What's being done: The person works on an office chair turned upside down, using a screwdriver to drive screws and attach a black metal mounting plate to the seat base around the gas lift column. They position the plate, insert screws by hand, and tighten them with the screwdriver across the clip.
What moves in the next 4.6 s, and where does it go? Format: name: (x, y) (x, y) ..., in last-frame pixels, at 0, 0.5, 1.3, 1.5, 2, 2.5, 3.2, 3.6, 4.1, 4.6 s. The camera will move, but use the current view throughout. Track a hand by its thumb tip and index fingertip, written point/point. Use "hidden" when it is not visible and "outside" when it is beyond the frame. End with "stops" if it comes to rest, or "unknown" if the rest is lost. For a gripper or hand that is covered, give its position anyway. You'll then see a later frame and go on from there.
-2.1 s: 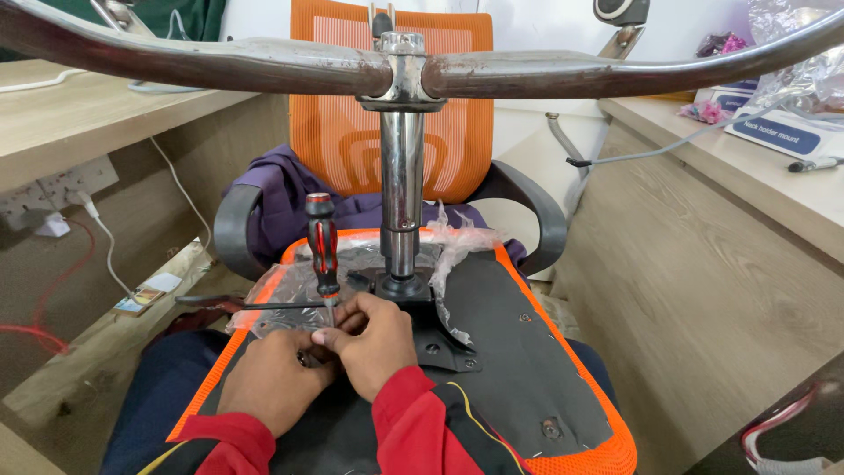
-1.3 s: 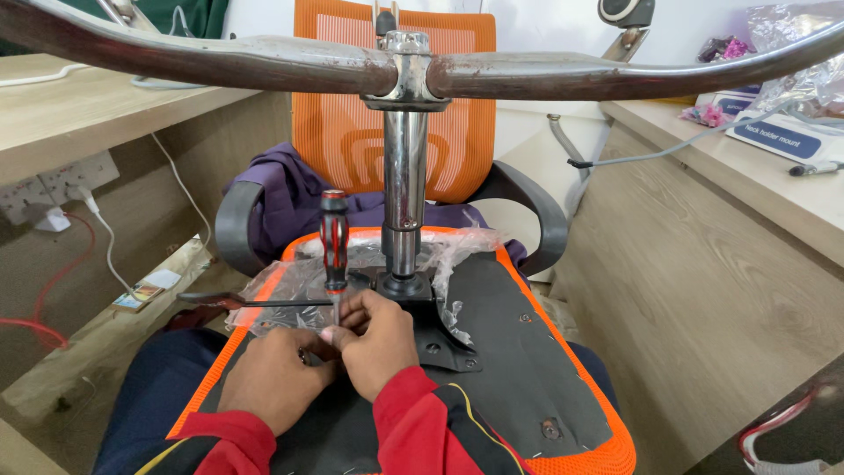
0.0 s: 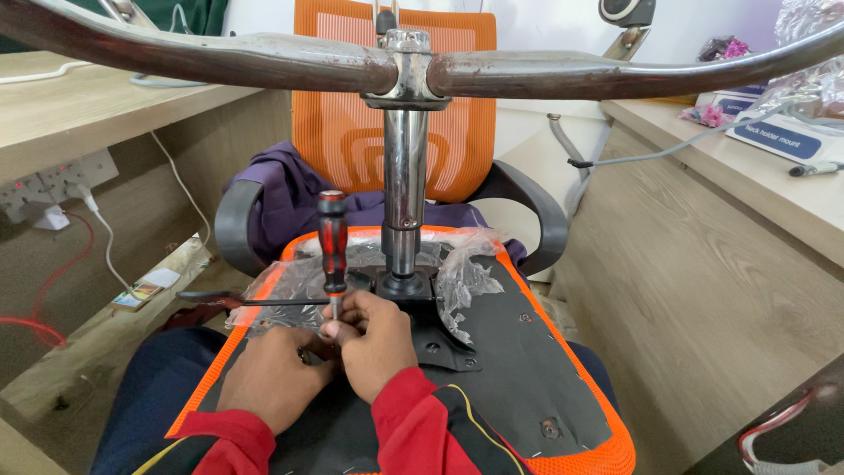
red and black screwdriver: (334, 261) (335, 261) (334, 262) (326, 266) (402, 252) (518, 268) (509, 252) (507, 205) (466, 198) (477, 215)
right hand: (329, 326)/(328, 315) (331, 331)/(332, 317) (334, 329)/(325, 318) (320, 335)/(324, 327) (379, 322)/(374, 307) (496, 325)/(494, 315) (489, 306)/(489, 294) (470, 238)/(477, 232) (445, 234)/(448, 232) (452, 247)/(463, 245)

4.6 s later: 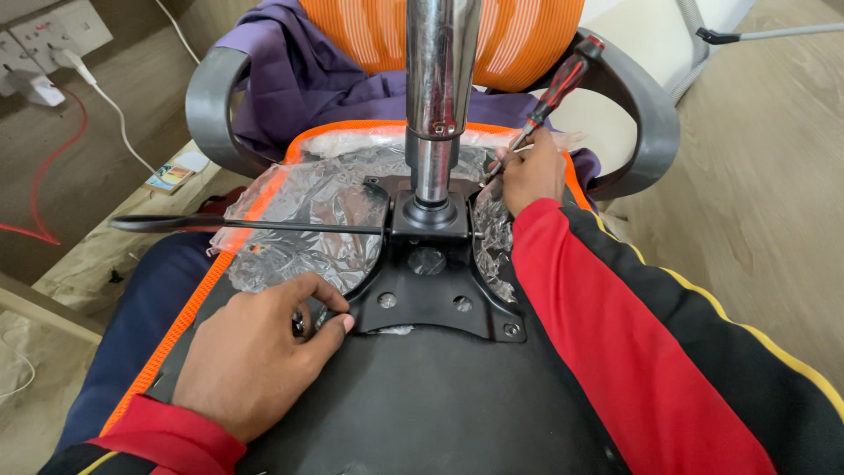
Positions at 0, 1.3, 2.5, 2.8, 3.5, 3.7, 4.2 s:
red and black screwdriver: (546, 106) (514, 88) (501, 85) (488, 89) (472, 96) (482, 87) (496, 87)
right hand: (502, 152)/(518, 150) (480, 146)/(488, 145) (485, 143)/(481, 133) (482, 156)/(490, 147) (470, 150)/(489, 132) (485, 135)/(478, 125) (491, 125)/(486, 107)

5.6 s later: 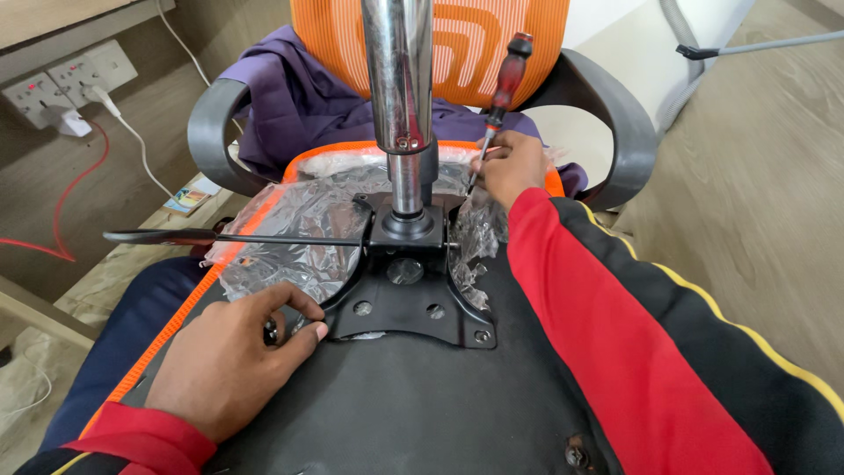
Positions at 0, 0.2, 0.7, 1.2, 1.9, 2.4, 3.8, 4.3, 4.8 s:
red and black screwdriver: (500, 106) (502, 107) (495, 104) (493, 102) (500, 105) (525, 113) (298, 295) (237, 290) (249, 288)
left hand: (317, 331)/(307, 324) (317, 331)/(306, 325) (317, 332)/(307, 326) (317, 331)/(306, 324) (319, 330)/(309, 324) (316, 332)/(307, 324) (345, 281)/(370, 281) (281, 254)/(299, 296) (307, 261)/(324, 307)
right hand: (475, 161)/(481, 145) (472, 159)/(475, 150) (476, 156)/(466, 153) (476, 156)/(470, 153) (463, 162)/(479, 155) (487, 168)/(481, 162) (389, 399)/(357, 385) (459, 157)/(462, 146) (461, 191)/(458, 183)

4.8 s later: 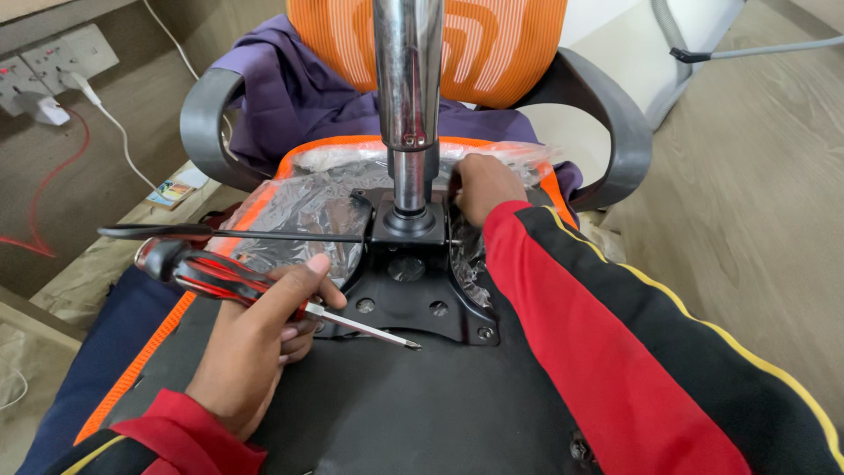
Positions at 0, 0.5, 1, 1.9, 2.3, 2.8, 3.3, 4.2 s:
red and black screwdriver: (257, 289) (264, 292) (266, 294) (266, 294) (266, 294) (263, 295) (266, 292) (209, 286)
left hand: (315, 262)/(332, 308) (323, 268)/(339, 312) (325, 269)/(341, 313) (325, 272)/(340, 315) (322, 271)/(342, 312) (320, 271)/(341, 309) (320, 268)/(341, 304) (269, 240)/(311, 282)
right hand: (461, 192)/(458, 184) (457, 188)/(450, 181) (458, 192)/(462, 184) (459, 191)/(462, 187) (462, 193)/(470, 187) (470, 189)/(462, 176) (471, 191)/(455, 170) (396, 320)/(359, 287)

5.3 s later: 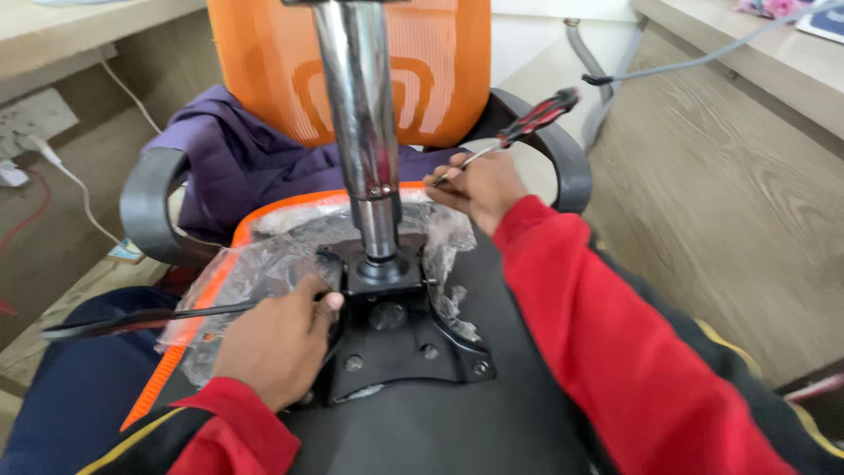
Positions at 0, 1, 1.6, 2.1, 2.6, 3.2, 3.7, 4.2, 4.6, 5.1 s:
red and black screwdriver: (514, 132) (443, 138) (431, 145) (456, 144) (419, 154) (443, 141) (450, 146) (439, 143) (449, 145) (447, 144)
left hand: (332, 294)/(318, 296) (344, 314)/(315, 292) (327, 323)/(303, 300) (326, 317)/(302, 297) (328, 319)/(303, 296) (327, 320)/(304, 299) (329, 320)/(303, 296) stops
right hand: (453, 177)/(457, 165) (437, 203)/(430, 203) (433, 205)/(437, 205) (435, 212)/(438, 207) (423, 203)/(429, 190) (425, 194)/(432, 196) (441, 198)/(434, 189) (434, 200)/(437, 188) (429, 205)/(439, 194) (439, 207)/(437, 199)

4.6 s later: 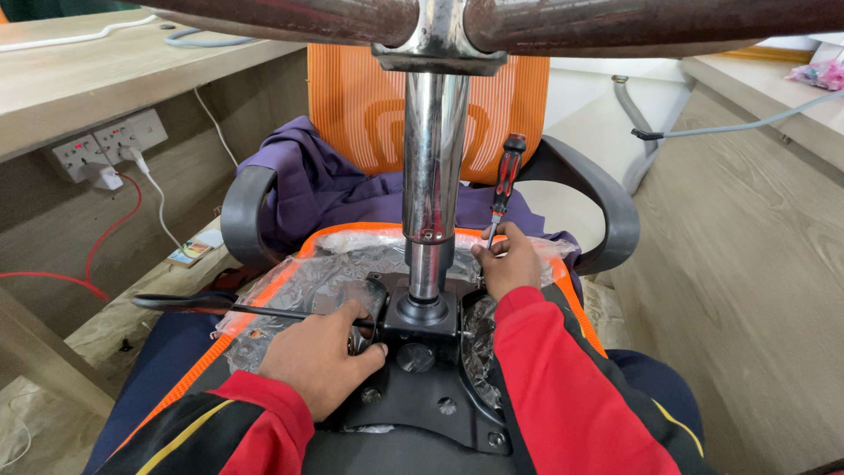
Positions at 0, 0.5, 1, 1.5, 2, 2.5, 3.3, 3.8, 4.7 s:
red and black screwdriver: (502, 194) (500, 193) (501, 194) (507, 193) (495, 193) (504, 192) (507, 189) (504, 193) (520, 193)
left hand: (382, 351)/(357, 324) (383, 349)/(358, 319) (382, 350)/(356, 320) (382, 348)/(358, 325) (384, 349)/(362, 316) (319, 305)/(301, 307) (357, 392)/(338, 375) (376, 338)/(355, 301) (386, 351)/(364, 309)

